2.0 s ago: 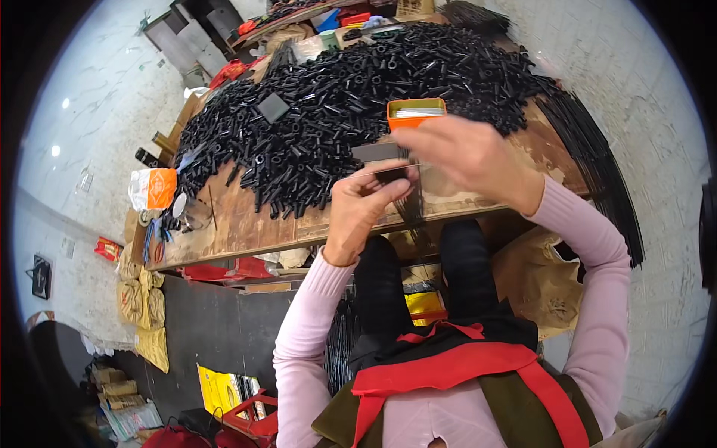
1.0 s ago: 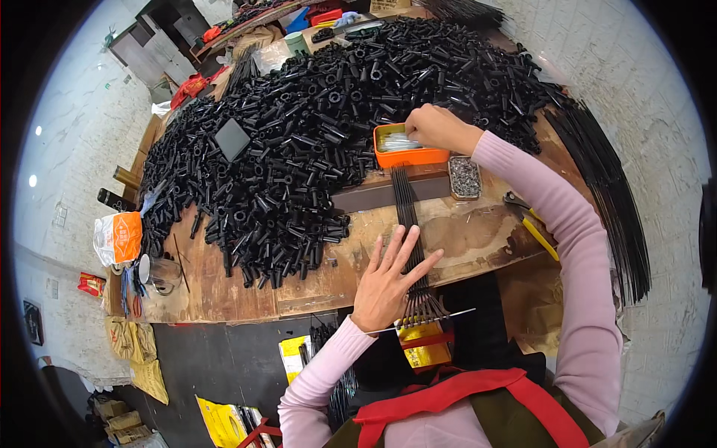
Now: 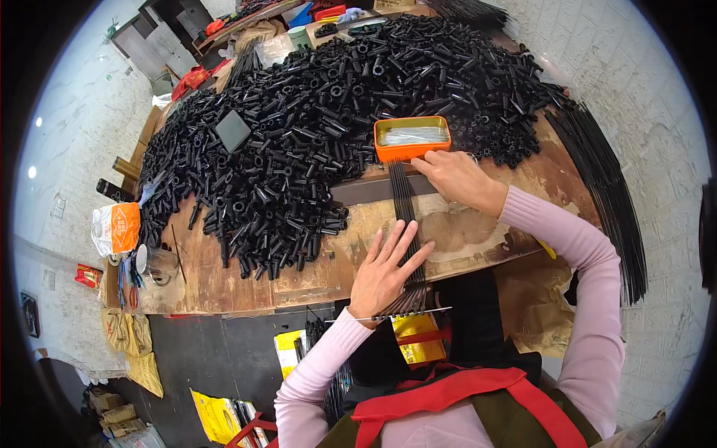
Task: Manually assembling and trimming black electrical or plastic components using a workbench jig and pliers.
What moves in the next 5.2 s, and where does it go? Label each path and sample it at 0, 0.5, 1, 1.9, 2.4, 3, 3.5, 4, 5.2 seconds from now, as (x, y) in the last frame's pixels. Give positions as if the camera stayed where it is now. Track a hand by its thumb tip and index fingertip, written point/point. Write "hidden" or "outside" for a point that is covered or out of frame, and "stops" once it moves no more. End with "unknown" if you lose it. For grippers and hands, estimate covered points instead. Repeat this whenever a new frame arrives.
bundle of thin black ribs: (408, 236) (407, 236) (408, 235) (408, 236) (414, 297) hidden hidden (416, 299) (418, 295)
right hand: (431, 175)/(417, 162) (427, 162)/(420, 159) (413, 164)/(410, 158) (403, 130)/(400, 124) (423, 157)/(413, 152) (433, 176)/(415, 167) (429, 175)/(414, 167) (411, 171)/(406, 166) (430, 166)/(429, 166)

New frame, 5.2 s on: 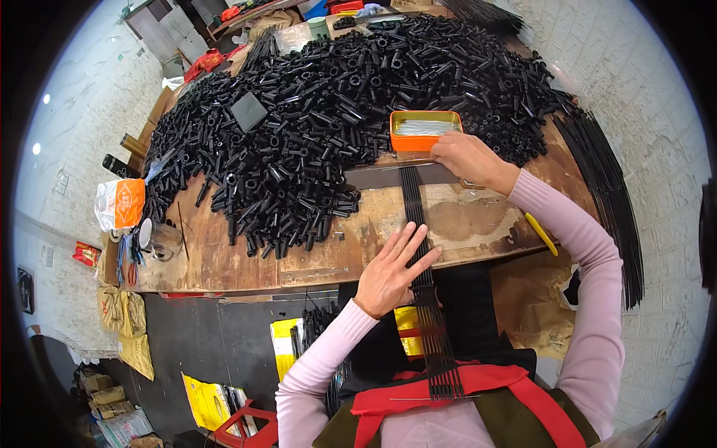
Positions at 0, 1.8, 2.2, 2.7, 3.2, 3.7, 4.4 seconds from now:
bundle of thin black ribs: (423, 282) (470, 256) (446, 273) (434, 282) (426, 292) (421, 295) (433, 348)
thin silver wire: (435, 398) hidden hidden hidden hidden hidden (393, 290)
left hand: (401, 283)/(440, 248) (467, 334)/(467, 339) (383, 295)/(397, 260) (437, 342)/(438, 319) (368, 303)/(372, 295) (367, 264)/(371, 269) (403, 339)/(396, 296)
right hand: (442, 158)/(441, 158) (505, 174)/(506, 137) (407, 255)/(418, 233) (437, 290)/(425, 314) (421, 296)/(413, 284) (414, 299)/(408, 290) (417, 315)/(408, 314)

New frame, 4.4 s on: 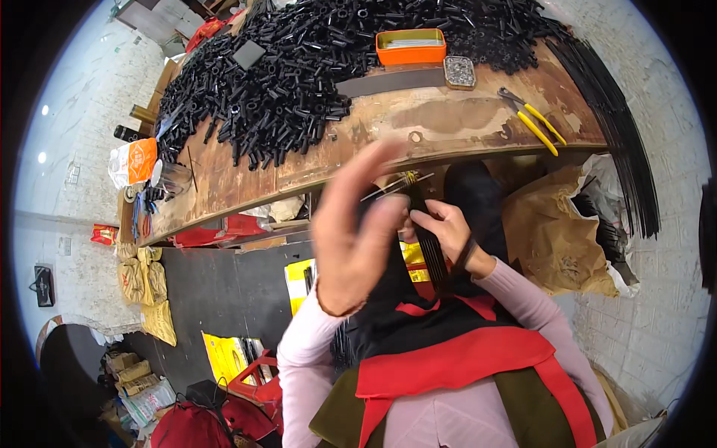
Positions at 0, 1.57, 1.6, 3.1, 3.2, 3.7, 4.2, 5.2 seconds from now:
bundle of thin black ribs: (432, 252) (419, 256) (418, 257) (427, 248) (426, 249) (427, 265) (430, 277) (428, 274)
black plastic sleeve tube: hidden hidden hidden hidden hidden (316, 227) (343, 230) (350, 233)
slim black plastic end cap: hidden hidden hidden hidden hidden (333, 200) (344, 196) (374, 208)
thin silver wire: (406, 186) (391, 209) (391, 212) (406, 206) (405, 209) (400, 210) (411, 222) (415, 218)
thin silver wire: (387, 188) (385, 203) (388, 206) (404, 202) (403, 203) (398, 204) (408, 215) (412, 211)
left hand: (377, 190)/(368, 148) (351, 217)/(353, 227) (353, 218)/(355, 228) (235, 153)/(229, 145) (237, 152)/(230, 144) (333, 201)/(342, 199) (347, 199)/(360, 195) (372, 217)/(381, 211)
right hand: (413, 212)/(404, 216) (404, 238)/(397, 239) (402, 240)/(396, 241) (415, 234)/(408, 234) (414, 236)/(408, 236) (411, 240)/(405, 240) (412, 255)/(409, 254) (411, 252)/(409, 253)

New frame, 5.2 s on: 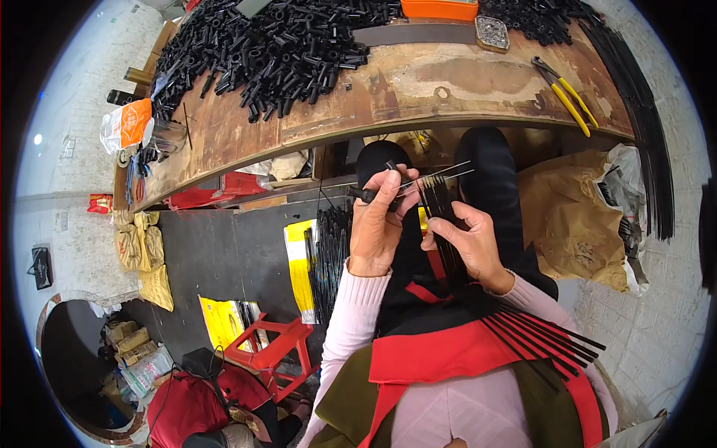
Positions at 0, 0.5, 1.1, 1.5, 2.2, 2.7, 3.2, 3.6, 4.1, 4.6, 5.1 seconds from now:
black plastic sleeve tube: (362, 194) (367, 193) (366, 196) (366, 203) (377, 200) (382, 207) (395, 153) (398, 146) (394, 154) (402, 159) (401, 160)
slim black plastic end cap: (392, 167) (403, 168) (402, 171) (401, 172) (411, 171) (409, 177) (409, 175) (409, 174) (405, 176) (394, 137) (390, 139)
thin silver wire: (437, 181) (440, 180) (435, 178) (432, 178) (439, 176) (431, 180) (426, 184) (428, 182) (422, 183) (429, 182) (428, 180)
thin silver wire: (435, 174) (438, 172) (433, 170) (426, 173) (435, 170) (427, 176) (421, 180) (425, 178) (418, 180) (424, 178) (424, 177)
left hand: (389, 177)/(399, 171) (399, 178)/(408, 168) (398, 182)/(406, 170) (405, 194)/(403, 170) (408, 193)/(407, 174) (405, 199)/(423, 186) (429, 160)/(447, 154) (408, 164)/(403, 143) (398, 158)/(394, 145) (397, 157)/(403, 141) (395, 165)/(390, 144)
right hand: (431, 220)/(428, 221) (432, 220)/(430, 220) (429, 219)/(427, 216) (430, 217)/(424, 210) (434, 213)/(425, 208) (434, 213)/(422, 206) (432, 220)/(414, 206) (432, 217)/(416, 201) (429, 218)/(415, 206) (433, 214)/(420, 206) (434, 212)/(415, 194)

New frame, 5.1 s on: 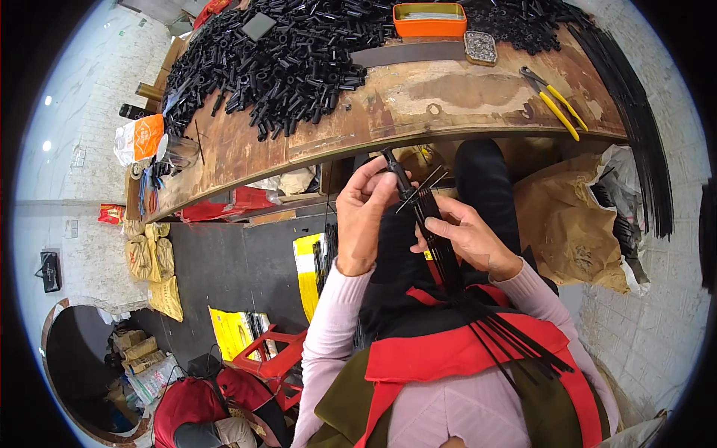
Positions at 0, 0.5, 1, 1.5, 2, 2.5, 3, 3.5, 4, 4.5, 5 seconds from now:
bundle of thin black ribs: (440, 249) (438, 246) (441, 250) (410, 235) (381, 222) (373, 214) (370, 221) (367, 183) (362, 186) (355, 189) (355, 194)
black plastic sleeve tube: (398, 174) (394, 174) (398, 177) (378, 185) (366, 177) (361, 170) (362, 170) (379, 140) (382, 149) (370, 150) (366, 159)
slim black plastic end cap: (388, 155) (383, 155) (387, 157) (365, 163) (350, 152) (344, 148) (345, 145) (369, 113) (372, 119) (356, 122) (351, 136)
thin silver wire: (423, 192) (423, 187) (427, 186) (421, 195) (405, 188) (397, 174) (394, 172) hidden hidden hidden hidden
thin silver wire: (419, 188) (421, 183) (423, 183) (418, 190) (404, 183) (393, 171) (391, 169) hidden hidden hidden hidden
left hand: (392, 178)/(388, 159) (401, 205)/(389, 202) (401, 202)/(384, 171) (391, 222)/(381, 192) (374, 200)/(374, 177) (366, 198)/(372, 169) (378, 192)/(381, 169) (404, 183)/(389, 167) (398, 183)/(392, 169) (402, 182)/(396, 171) (398, 186)/(396, 174)
right hand: (429, 221)/(412, 204) (425, 218)/(409, 206) (426, 219)/(409, 214) (412, 226)/(399, 203) (402, 221)/(397, 210) (399, 209)/(392, 203) (399, 210)/(391, 205) (404, 199)/(402, 187) (408, 193)/(405, 181) (400, 195)/(401, 178) (399, 200)/(399, 190)

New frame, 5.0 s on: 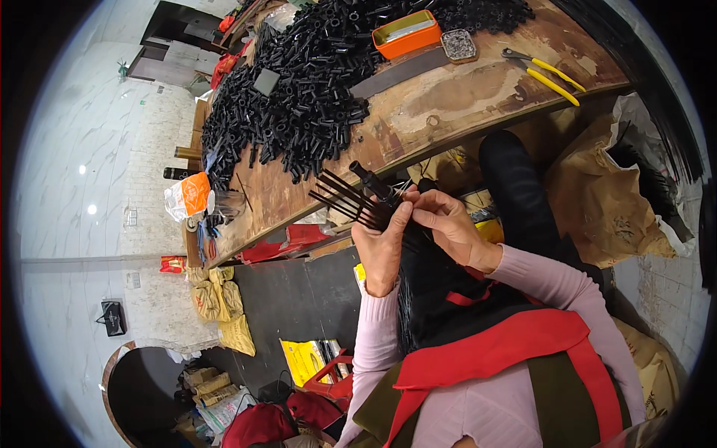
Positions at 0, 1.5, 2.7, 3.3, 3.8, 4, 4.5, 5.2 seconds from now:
bundle of thin black ribs: (375, 217) (442, 197) (443, 215) (434, 218) (427, 218) (417, 219) (423, 210) (425, 211)
yellow-handled pliers: (543, 74) (537, 66) (508, 207) (519, 234) (512, 234) (503, 237) (500, 218) (493, 189)
black plastic sleeve tube: (375, 185) (442, 175) (442, 187) (440, 196) (436, 196) (422, 199) (423, 184) (424, 185)
slim black plastic end cap: (357, 168) (435, 161) (434, 172) (433, 179) (428, 179) (413, 184) (415, 169) (416, 171)
left hand: (408, 203)/(407, 191) (469, 209)/(471, 202) (471, 219)/(476, 188) (464, 230)/(480, 202) (452, 231)/(467, 209) (443, 235)/(455, 221) (451, 213)/(457, 211) (454, 212)/(453, 211)
right hand: (417, 214)/(415, 205) (538, 77)/(545, 59) (525, 203)/(496, 174) (525, 265)/(521, 246) (504, 212)/(531, 268) (502, 228)/(519, 267) (494, 228)/(531, 245) (520, 190)/(481, 163)

